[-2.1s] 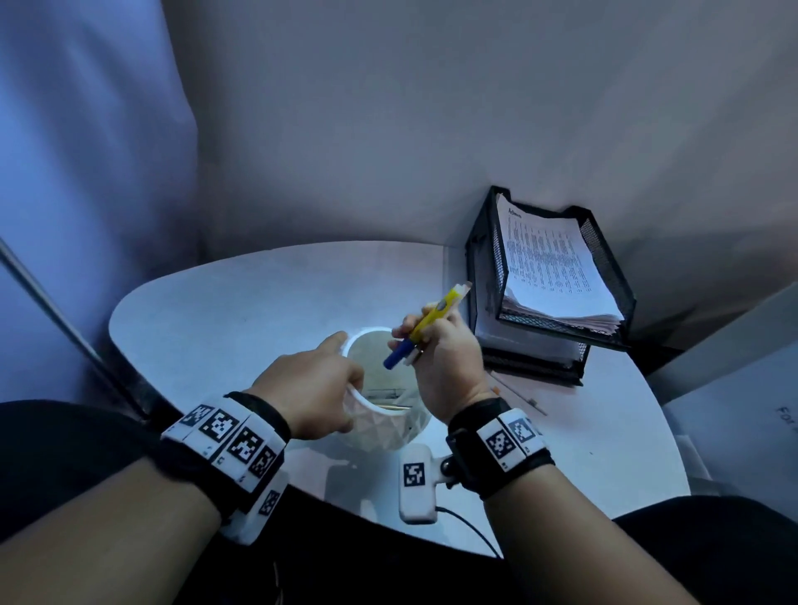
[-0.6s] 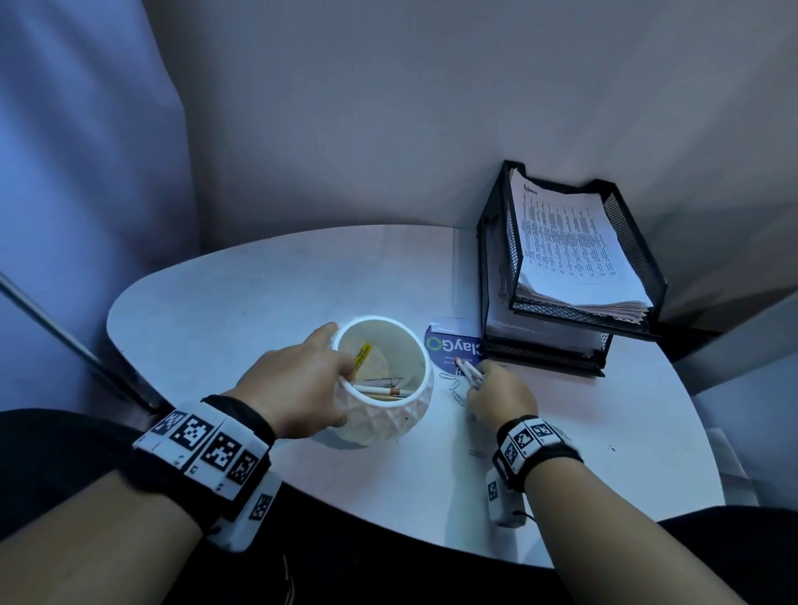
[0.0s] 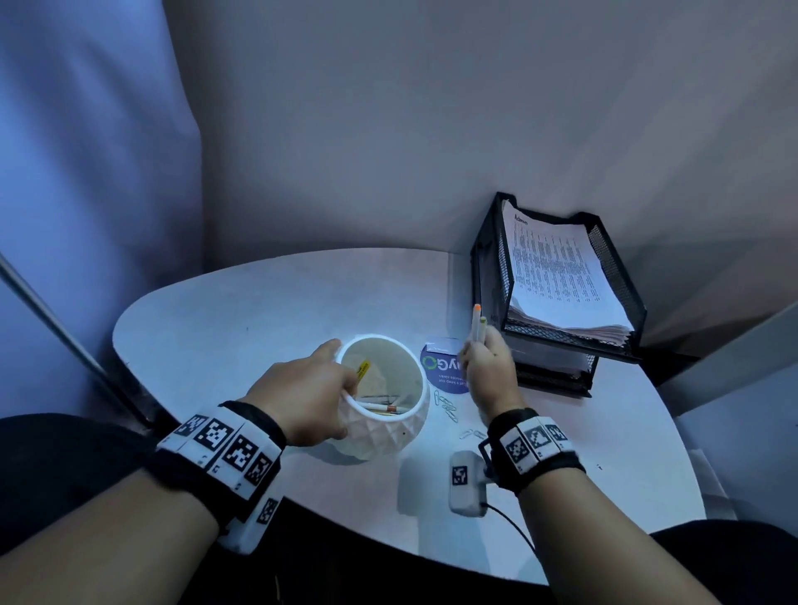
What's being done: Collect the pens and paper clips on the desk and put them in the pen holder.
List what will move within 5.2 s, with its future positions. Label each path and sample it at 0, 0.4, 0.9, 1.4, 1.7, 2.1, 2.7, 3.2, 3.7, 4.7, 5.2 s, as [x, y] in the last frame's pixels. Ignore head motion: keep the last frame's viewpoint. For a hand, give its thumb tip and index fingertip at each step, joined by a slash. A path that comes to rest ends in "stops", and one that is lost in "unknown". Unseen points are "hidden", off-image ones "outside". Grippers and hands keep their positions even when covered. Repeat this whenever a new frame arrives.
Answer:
white faceted pen holder: [380, 395] [378, 406] [391, 402] [388, 415] [388, 416] [391, 413] [385, 412] [387, 413] [392, 423] [386, 422] [383, 423]
bunch of white pens: [478, 327] [384, 399] [385, 419] stops
left hand: [345, 427]/[348, 400] [349, 440]/[355, 409] [351, 439]/[354, 411] [351, 452]/[352, 422] [351, 451]/[353, 422] [353, 447]/[357, 418] [348, 448]/[355, 414] [350, 448]/[356, 418] [350, 458]/[356, 424] stops
right hand: [471, 346]/[471, 353] [423, 359]/[422, 347] [524, 449]/[525, 429] [522, 461]/[511, 460] [516, 464]/[510, 463] [531, 457]/[521, 455] [501, 481]/[504, 489] [508, 425]/[515, 419] [452, 379]/[442, 372] [497, 468]/[492, 468] [498, 466]/[487, 471]

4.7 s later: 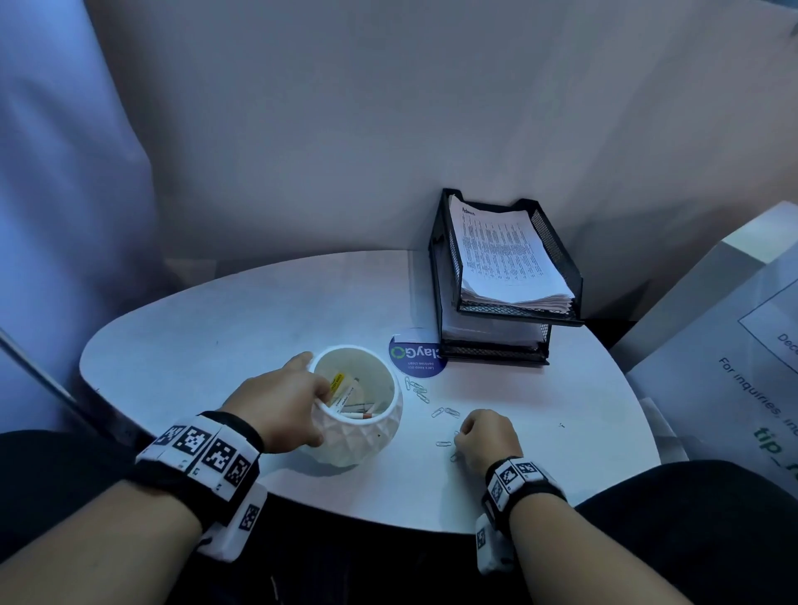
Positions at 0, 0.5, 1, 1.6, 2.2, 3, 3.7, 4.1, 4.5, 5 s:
paper clip: [454, 457] [454, 457] [454, 457] [456, 456] [371, 376] hidden hidden hidden hidden hidden
right hand: [467, 438]/[463, 439] [468, 437]/[459, 443] [483, 431]/[469, 425] [462, 456]/[457, 460] [380, 379]/[369, 370] [450, 450]/[442, 456] [458, 426]/[448, 417] [455, 421]/[449, 417] [452, 397]/[449, 399] [401, 363]/[387, 355]

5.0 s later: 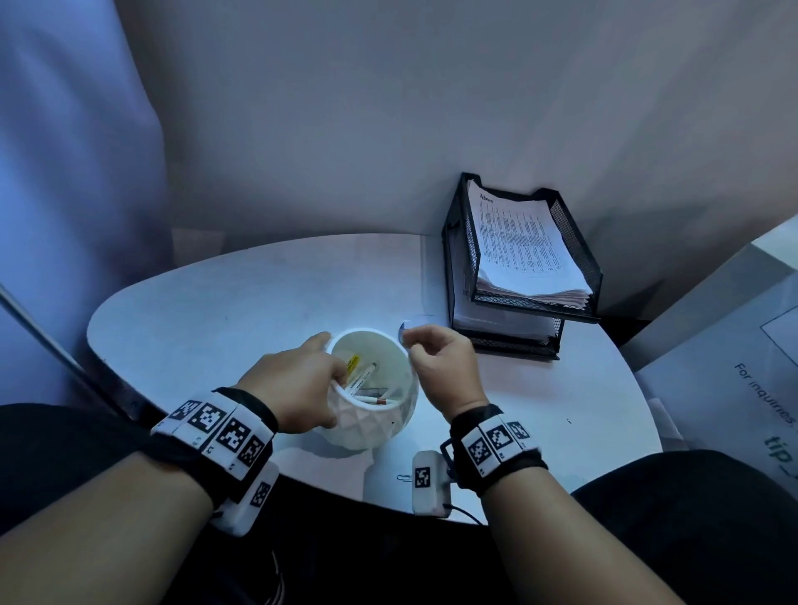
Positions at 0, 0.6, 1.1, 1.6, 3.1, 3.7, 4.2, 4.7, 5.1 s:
white faceted pen holder: [369, 388] [341, 360] [346, 365] [351, 367] [367, 388] [351, 375] [349, 369] [349, 375] [346, 376]
left hand: [334, 422]/[338, 392] [310, 398]/[310, 369] [316, 403]/[314, 373] [323, 404]/[322, 374] [332, 420]/[337, 391] [316, 409]/[321, 382] stops
right hand: [414, 351]/[401, 341] [411, 477]/[407, 468] [450, 414]/[447, 402] [446, 407]/[448, 402] [428, 360]/[431, 363] [444, 349]/[436, 347] [430, 383]/[423, 382] [430, 363]/[429, 361] [360, 332]/[357, 334]

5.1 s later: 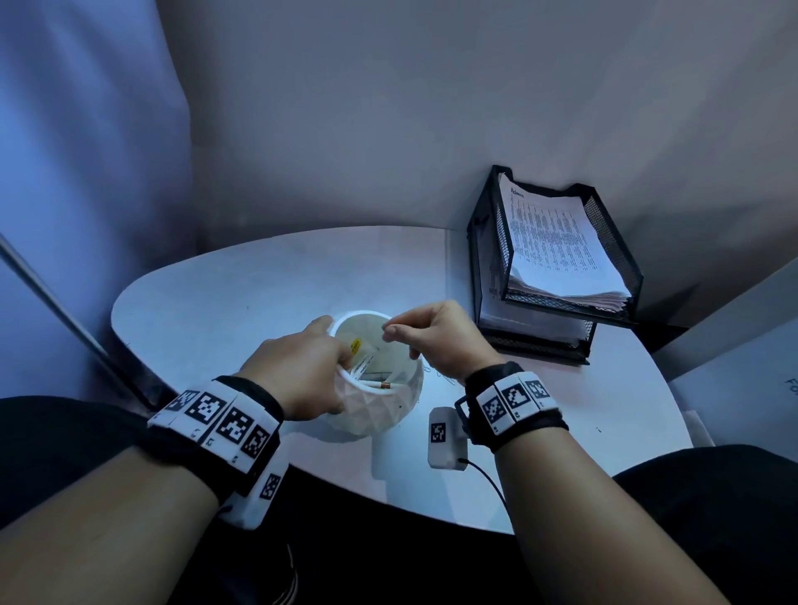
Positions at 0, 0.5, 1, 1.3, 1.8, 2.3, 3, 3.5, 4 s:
white faceted pen holder: [373, 374] [371, 363] [371, 364] [368, 363] [368, 364] [367, 363] [352, 345] [337, 325] [337, 327]
left hand: [339, 407]/[343, 378] [337, 398]/[338, 370] [338, 400]/[339, 371] [334, 400]/[333, 371] [336, 401]/[335, 371] [335, 399]/[333, 371] [324, 382]/[320, 355] [312, 364]/[308, 335] [313, 365]/[309, 337]
right hand: [389, 329]/[385, 331] [453, 382]/[448, 372] [453, 386]/[443, 386] [457, 385]/[455, 377] [458, 386]/[448, 391] [450, 392]/[447, 395] [467, 374]/[455, 365] [451, 368]/[452, 370] [422, 369]/[422, 368]

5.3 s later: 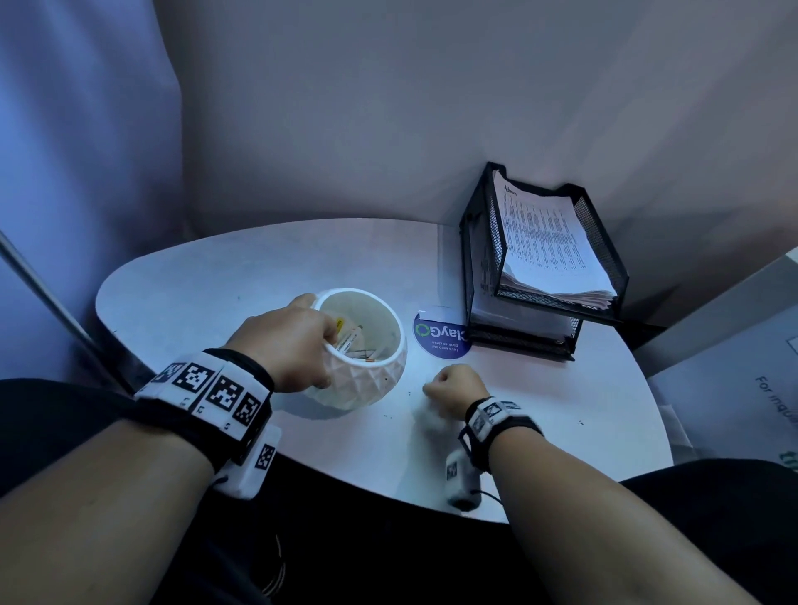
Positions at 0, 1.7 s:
white faceted pen holder: [357, 348] [423, 252]
left hand: [327, 385]/[326, 354] [420, 272]/[404, 254]
right hand: [431, 395]/[438, 396] [471, 451]/[449, 450]

